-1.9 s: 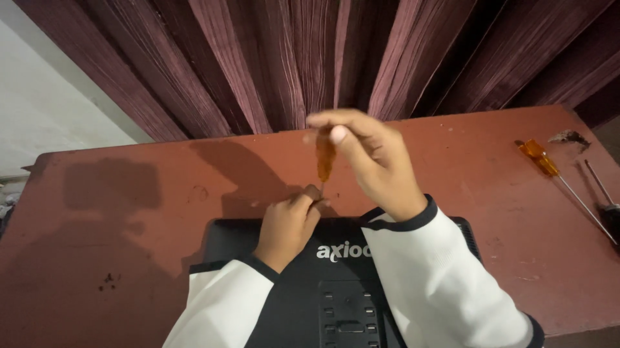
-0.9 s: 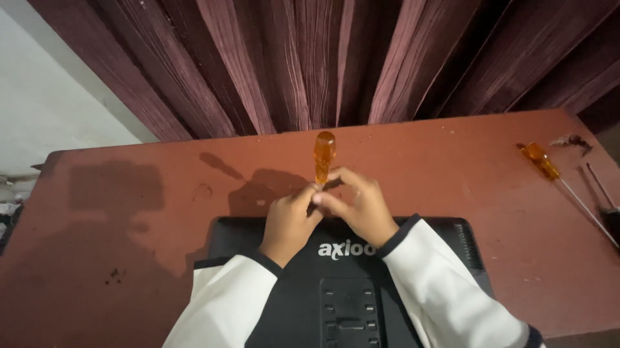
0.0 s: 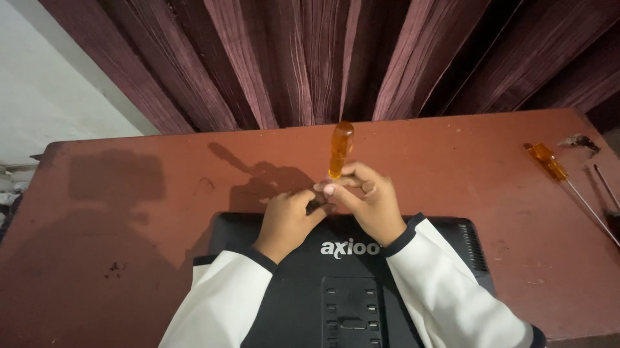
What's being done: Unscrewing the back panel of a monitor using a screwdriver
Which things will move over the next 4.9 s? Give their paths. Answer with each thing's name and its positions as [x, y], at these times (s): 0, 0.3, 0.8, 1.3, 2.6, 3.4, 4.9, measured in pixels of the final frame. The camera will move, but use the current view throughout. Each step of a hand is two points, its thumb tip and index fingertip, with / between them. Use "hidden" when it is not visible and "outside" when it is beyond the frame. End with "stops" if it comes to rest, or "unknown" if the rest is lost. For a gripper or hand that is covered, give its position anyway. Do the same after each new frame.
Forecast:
long screwdriver with orange handle: [335, 171] [335, 171] [332, 173] [331, 171] [330, 169] [335, 169] outside
black Axioo monitor: [349, 307] [349, 307] [349, 307] [349, 307] [349, 307] [349, 307] outside
left hand: [326, 205]/[315, 210] [329, 205]/[317, 212] [328, 205]/[317, 211] [324, 206]/[318, 210] [322, 205]/[315, 216] [322, 207]/[319, 214] outside
right hand: [320, 191]/[328, 176] [321, 189]/[321, 173] [323, 187]/[322, 180] [326, 180]/[318, 180] [323, 185]/[326, 180] [326, 183]/[328, 179] [422, 290]/[443, 255]

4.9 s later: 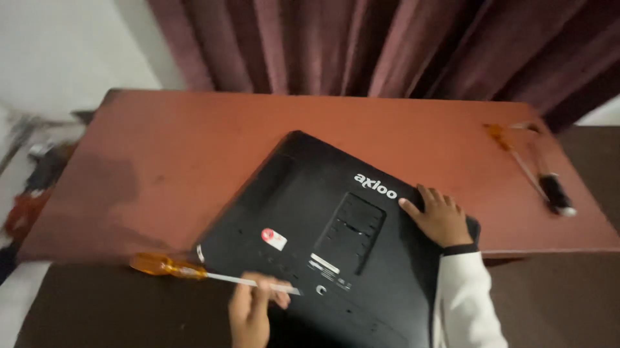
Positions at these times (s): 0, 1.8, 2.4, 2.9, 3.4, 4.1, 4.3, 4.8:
long screwdriver with orange handle: [199, 274] [450, 186] [428, 186] [459, 180] [474, 160] [481, 163] [487, 172] [469, 167]
black Axioo monitor: [334, 253] [340, 191] stops
left hand: [261, 282]/[274, 288] [440, 175]/[438, 181] [443, 187]/[448, 192] [453, 192]/[444, 192] [453, 186]/[442, 186] [446, 190]/[440, 188] [441, 192]/[437, 189] [445, 193]/[437, 193]

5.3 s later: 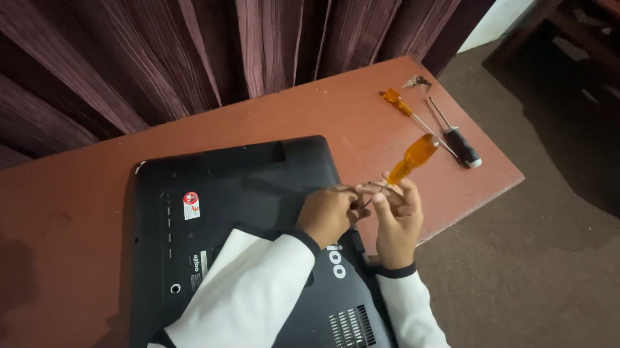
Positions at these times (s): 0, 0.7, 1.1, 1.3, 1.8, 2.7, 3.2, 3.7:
long screwdriver with orange handle: [395, 177] [384, 157] [366, 147] [321, 129] [331, 120] outside outside outside
left hand: [362, 209]/[362, 202] [366, 203]/[361, 201] [364, 197]/[357, 196] [351, 180]/[344, 184] [355, 179]/[344, 182] outside outside outside
right hand: [377, 190]/[380, 176] [431, 189]/[422, 177] [406, 185]/[400, 182] [362, 209]/[366, 193] [355, 206]/[354, 198] outside outside outside

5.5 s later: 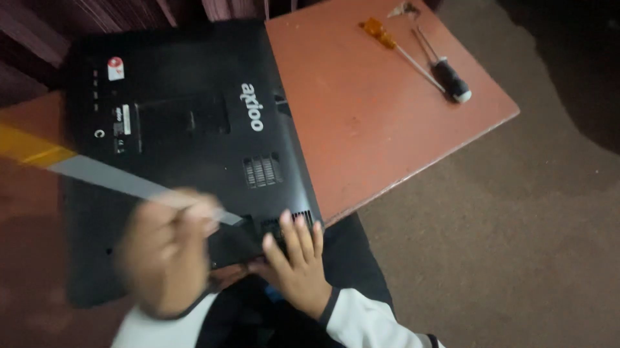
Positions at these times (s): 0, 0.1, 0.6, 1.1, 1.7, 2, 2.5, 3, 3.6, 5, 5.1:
long screwdriver with orange handle: [66, 159] [180, 142] [308, 184] [353, 193] [354, 205] [361, 209] [344, 202] [351, 181] [347, 188] outside outside
left hand: [189, 211]/[200, 212] [256, 199]/[263, 203] [320, 213]/[316, 223] [335, 218]/[330, 222] [325, 223]/[319, 233] [328, 226]/[318, 236] [327, 226]/[320, 228] [333, 222]/[329, 220] [336, 225]/[327, 221] outside outside
right hand: [250, 272]/[265, 245] [268, 300]/[269, 281] [347, 249]/[352, 228] [398, 200]/[410, 163] [314, 213]/[316, 203] [329, 217]/[322, 215] [326, 212]/[334, 218] [330, 201]/[306, 198] [363, 193]/[345, 172] outside outside

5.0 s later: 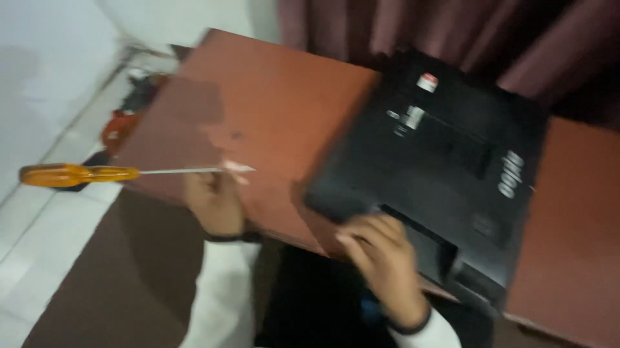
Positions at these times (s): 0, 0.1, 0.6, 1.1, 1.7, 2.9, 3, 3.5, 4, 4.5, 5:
long screwdriver with orange handle: [131, 173] [91, 173] [121, 182] [117, 182] [128, 146] [385, 201] [382, 199] [197, 163] [196, 166] [191, 167] [233, 111]
black Axioo monitor: [444, 162] [444, 162] [444, 162] [444, 162] [444, 162] [444, 162] [444, 162] [444, 162] [444, 162] [426, 155] [424, 149]
left hand: [231, 165]/[230, 177] [181, 153]/[178, 167] [167, 151]/[170, 161] [163, 152]/[170, 161] [195, 132]/[174, 133] [413, 241]/[394, 240] [412, 239]/[393, 239] [272, 163]/[264, 176] [261, 168]/[260, 181] [257, 167]/[254, 180] [285, 125]/[281, 137]
right hand: [343, 237]/[343, 236] [281, 197]/[281, 201] [226, 127]/[225, 126] [251, 171]/[246, 168] [491, 289]/[513, 269] [491, 310]/[513, 273] [487, 311]/[514, 273] [493, 288]/[499, 273] [410, 234]/[442, 197] [371, 218]/[385, 152] [375, 209]/[379, 159]

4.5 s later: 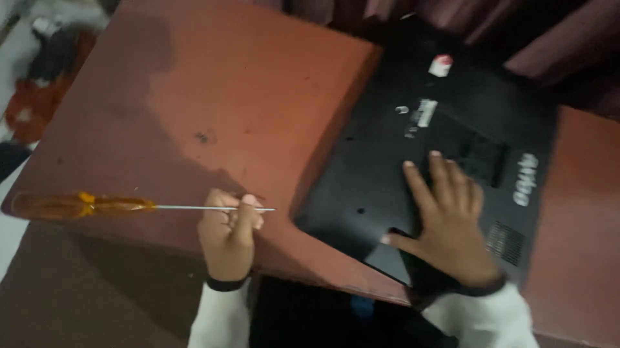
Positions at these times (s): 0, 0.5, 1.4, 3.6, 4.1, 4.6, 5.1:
long screwdriver with orange handle: [147, 206] [201, 112] [222, 18] [254, 20] [245, 40] [248, 43] [256, 52]
black Axioo monitor: [448, 159] [446, 153] [448, 172] [446, 106] stops
left hand: [245, 195]/[241, 210] [277, 130]/[272, 144] [292, 50]/[286, 55] [291, 54]/[280, 50] [278, 61]/[267, 58] [274, 67]/[268, 66] [271, 58]/[266, 104]
right hand: [387, 241]/[409, 165] [392, 232]/[401, 174] [445, 279]/[456, 265] [459, 270]/[489, 255] [434, 206]/[476, 194] [436, 203]/[476, 192] [431, 211]/[472, 200]

